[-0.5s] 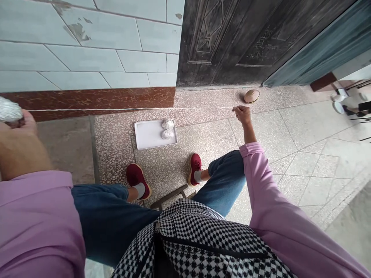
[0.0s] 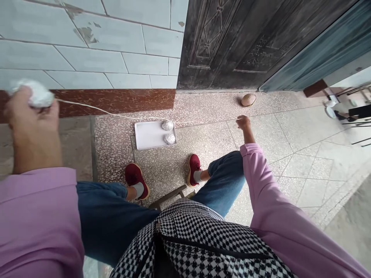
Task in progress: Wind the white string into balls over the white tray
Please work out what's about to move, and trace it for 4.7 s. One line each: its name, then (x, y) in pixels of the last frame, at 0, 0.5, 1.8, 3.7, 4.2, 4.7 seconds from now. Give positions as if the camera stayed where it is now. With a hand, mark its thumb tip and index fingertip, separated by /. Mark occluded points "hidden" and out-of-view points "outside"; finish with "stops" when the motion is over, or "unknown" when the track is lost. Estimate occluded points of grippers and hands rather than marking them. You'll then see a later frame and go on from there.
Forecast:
large white string ball: hidden (156, 96) (151, 101) hidden hidden (47, 87)

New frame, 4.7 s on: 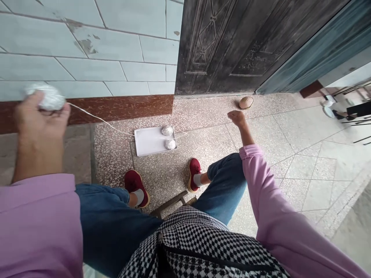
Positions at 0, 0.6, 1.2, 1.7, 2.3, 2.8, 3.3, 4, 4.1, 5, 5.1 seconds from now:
large white string ball: (46, 97) (150, 93) (167, 115) (149, 97) (167, 116) (154, 102) (158, 109) (166, 118) stops
left hand: (76, 89)/(70, 84) (156, 94)/(148, 91) (168, 116)/(168, 111) (156, 104)/(149, 92) (170, 117)/(167, 117) (159, 104)/(152, 97) (167, 114)/(159, 104) (170, 118)/(167, 111) (168, 114)/(164, 106) (167, 114)/(162, 115) (166, 110)/(163, 114)
right hand: (225, 108)/(226, 111) (149, 102)/(155, 111) (159, 92)/(175, 106) (151, 106)/(160, 118) (155, 90)/(173, 108) (154, 108)/(164, 118) (152, 95)/(166, 111) (152, 95)/(172, 105) (153, 93)/(171, 104) (155, 99)/(174, 108) (156, 96)/(175, 106)

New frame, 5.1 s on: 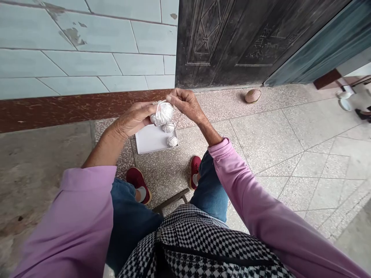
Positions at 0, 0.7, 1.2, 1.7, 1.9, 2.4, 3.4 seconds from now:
large white string ball: (162, 113) (156, 102) (149, 97) (136, 93) (68, 80) (33, 109) (120, 86)
left hand: (162, 107)/(161, 111) (154, 108)/(152, 92) (151, 101)/(145, 87) (141, 91)/(132, 86) (69, 73)/(61, 80) (29, 107)/(26, 111) (119, 79)/(114, 78)
right hand: (151, 91)/(174, 102) (148, 93)/(167, 104) (146, 96)/(155, 101) (150, 100)/(164, 106) (176, 103)/(188, 107) (240, 100)/(248, 113) (159, 91)/(169, 106)

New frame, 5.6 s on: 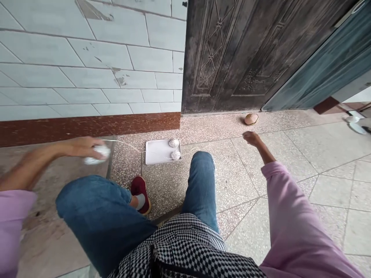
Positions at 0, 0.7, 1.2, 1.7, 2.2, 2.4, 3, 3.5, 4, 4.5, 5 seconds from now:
large white string ball: (97, 154) (152, 134) (161, 133) (158, 119) (173, 131) (176, 129) (176, 131) stops
left hand: (122, 149)/(113, 143) (155, 134)/(155, 132) (166, 128)/(166, 129) (165, 114)/(160, 116) (178, 124)/(175, 128) (181, 125)/(178, 129) (184, 127)/(176, 131) (183, 130)/(179, 131) (184, 129)/(179, 129) (184, 128)/(181, 128) (182, 132)/(179, 132)
right hand: (237, 130)/(238, 132) (160, 148)/(162, 151) (163, 143)/(166, 136) (161, 136)/(167, 144) (172, 121)/(180, 128) (175, 121)/(183, 127) (177, 126)/(181, 129) (179, 127)/(181, 128) (176, 127)/(182, 129) (177, 127)/(182, 128) (175, 122)/(185, 128)

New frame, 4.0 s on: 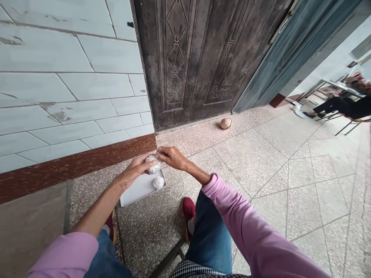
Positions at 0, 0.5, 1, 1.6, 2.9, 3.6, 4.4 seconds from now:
large white string ball: (152, 164) (154, 164) (154, 167) (132, 158) (108, 160) (132, 158) (148, 165)
left hand: (162, 163)/(157, 160) (162, 161)/(158, 158) (161, 166)/(158, 164) (137, 164)/(134, 156) (113, 162)/(110, 151) (137, 162)/(134, 150) (152, 169)/(151, 162)
right hand: (153, 158)/(160, 158) (154, 157)/(161, 158) (150, 155)/(164, 157) (192, 146)/(197, 148) (182, 151)/(180, 155) (154, 154)/(145, 146) (146, 145)/(154, 152)

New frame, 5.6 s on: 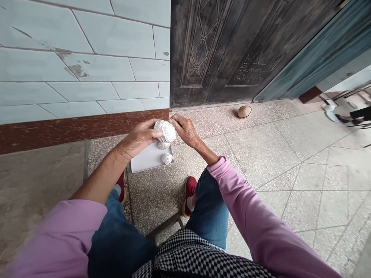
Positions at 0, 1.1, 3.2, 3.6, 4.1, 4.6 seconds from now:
large white string ball: (165, 131) (158, 124) (112, 134) (111, 118) outside (23, 133)
left hand: (164, 134)/(163, 127) (159, 126)/(157, 118) (113, 134)/(114, 127) (111, 118)/(106, 113) (8, 124)/(5, 122) (29, 133)/(15, 131)
right hand: (168, 120)/(172, 127) (161, 128)/(167, 134) (167, 122)/(164, 126) (149, 128)/(150, 135) (211, 134)/(208, 138) (215, 134)/(209, 135)

